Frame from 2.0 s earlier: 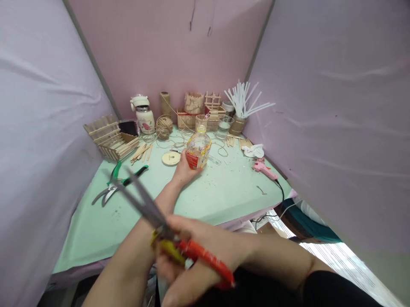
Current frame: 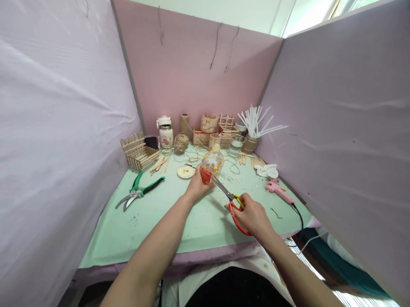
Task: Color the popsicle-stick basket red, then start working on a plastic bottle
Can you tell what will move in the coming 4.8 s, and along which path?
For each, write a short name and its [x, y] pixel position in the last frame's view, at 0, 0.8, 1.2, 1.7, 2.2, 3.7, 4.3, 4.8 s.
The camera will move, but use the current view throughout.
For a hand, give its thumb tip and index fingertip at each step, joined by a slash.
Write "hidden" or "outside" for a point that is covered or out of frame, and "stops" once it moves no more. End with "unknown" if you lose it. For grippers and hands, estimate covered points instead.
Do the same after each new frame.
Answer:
scissors with red and yellow handles: [231, 199] [234, 198] [235, 196] [235, 197] [234, 196] [235, 193] [238, 197] [240, 180]
right hand: [227, 203]/[239, 206] [227, 200]/[238, 203] [227, 200]/[238, 201] [227, 201]/[237, 200] [227, 201]/[237, 199] [230, 198]/[243, 196] [234, 200]/[246, 204] [241, 183]/[247, 181]

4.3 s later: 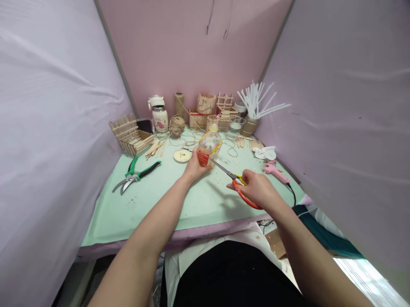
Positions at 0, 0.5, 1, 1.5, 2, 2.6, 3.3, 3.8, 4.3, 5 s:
clear plastic bottle with yellow and red label: [209, 147] [208, 146] [212, 149] [213, 151] [214, 148] [220, 145] [189, 144] [183, 142] stops
scissors with red and yellow handles: [234, 178] [237, 162] [243, 167] [243, 167] [243, 167] [243, 167] [236, 163] [237, 167] [222, 183] [213, 185]
left hand: [212, 167]/[201, 145] [214, 162]/[200, 147] [217, 166]/[205, 149] [218, 169]/[206, 151] [214, 165]/[209, 150] [203, 155]/[200, 151] [175, 133]/[191, 133] [167, 135]/[183, 132] [166, 135]/[184, 132] [166, 134]/[187, 132]
right hand: [231, 182]/[242, 185] [238, 165]/[244, 164] [227, 149]/[227, 145] [212, 149]/[221, 138] unknown

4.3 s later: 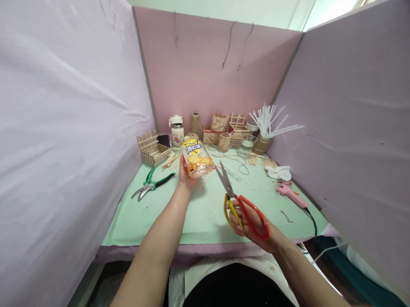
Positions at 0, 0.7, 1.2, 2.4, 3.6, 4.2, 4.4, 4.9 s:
scissors with red and yellow handles: [233, 200] [223, 201] [223, 203] [229, 196] [226, 210] stops
right hand: [242, 204]/[230, 207] [244, 201]/[222, 214] [241, 204]/[219, 216] [244, 199]/[224, 209] [232, 211]/[221, 223] [235, 207]/[221, 226] stops

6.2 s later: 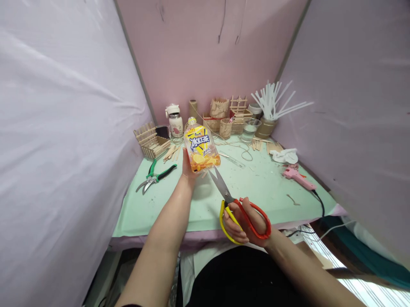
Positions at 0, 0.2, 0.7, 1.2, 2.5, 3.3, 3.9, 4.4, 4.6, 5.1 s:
clear plastic bottle with yellow and red label: [201, 147] [201, 147] [201, 147] [205, 149] [203, 146] [217, 151] [220, 154] [202, 144] [185, 142] [193, 143]
scissors with red and yellow handles: [229, 200] [228, 199] [228, 199] [230, 195] [249, 171] [252, 174] [252, 174] [248, 175] stops
left hand: [183, 143]/[203, 139] [183, 143]/[201, 138] [183, 142]/[201, 138] [189, 141]/[205, 139] [188, 141]/[200, 136] [223, 164]/[205, 135] [227, 166]/[208, 135] [198, 145]/[201, 137] [173, 138]/[188, 129] [179, 141]/[194, 133]
right hand: [242, 195]/[228, 217] [241, 194]/[228, 218] [241, 194]/[229, 218] [242, 192]/[226, 211] [251, 178]/[255, 177] [224, 160]/[227, 164] [223, 163]/[230, 168] [234, 161]/[238, 167] [247, 173]/[247, 173] [247, 181]/[253, 182]

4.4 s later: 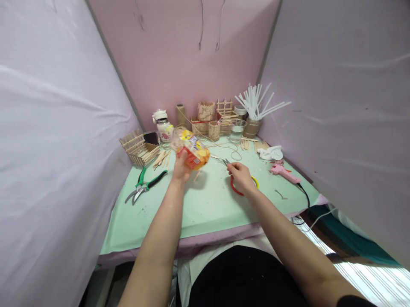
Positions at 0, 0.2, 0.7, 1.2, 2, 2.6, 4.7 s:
clear plastic bottle with yellow and red label: [190, 148] [173, 147] [180, 148] [186, 150] [190, 150] [202, 157] [209, 159]
scissors with red and yellow handles: [237, 175] [236, 174] [236, 173] [236, 175] [236, 174] [243, 168] [246, 167]
left hand: [185, 149]/[189, 142] [159, 145]/[175, 135] [165, 147]/[182, 138] [172, 149]/[188, 142] [185, 149]/[191, 145] [199, 158]/[202, 152] [207, 165]/[210, 155]
right hand: [223, 163]/[227, 168] [237, 173]/[237, 173] [238, 181]/[243, 181] [238, 182]/[243, 182] [240, 179]/[244, 180] [245, 173]/[250, 173] [216, 158]/[215, 155]

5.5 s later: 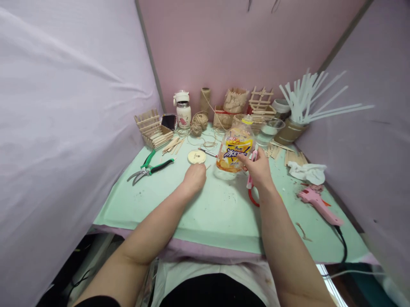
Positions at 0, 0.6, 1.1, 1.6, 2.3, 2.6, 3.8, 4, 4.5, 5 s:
clear plastic bottle with yellow and red label: [236, 150] [227, 152] [224, 154] stops
pink utility knife: [252, 166] [243, 167] [241, 168] [243, 169] [239, 169] stops
thin wooden stick: [208, 168] hidden hidden hidden hidden [223, 178] stops
left hand: [203, 175]/[206, 175] [220, 172]/[222, 175] [216, 173]/[218, 174] [219, 171]/[211, 157] [224, 175]/[215, 151] [224, 175]/[214, 151] [225, 177]/[215, 150] [227, 175]/[215, 144] [226, 173]/[215, 150] [227, 174]/[215, 150]
right hand: [236, 154]/[244, 149] [226, 159]/[234, 150] [224, 161]/[233, 150] [226, 162]/[232, 150] [221, 166]/[231, 150] [221, 168]/[232, 151] [218, 167]/[230, 156] stops

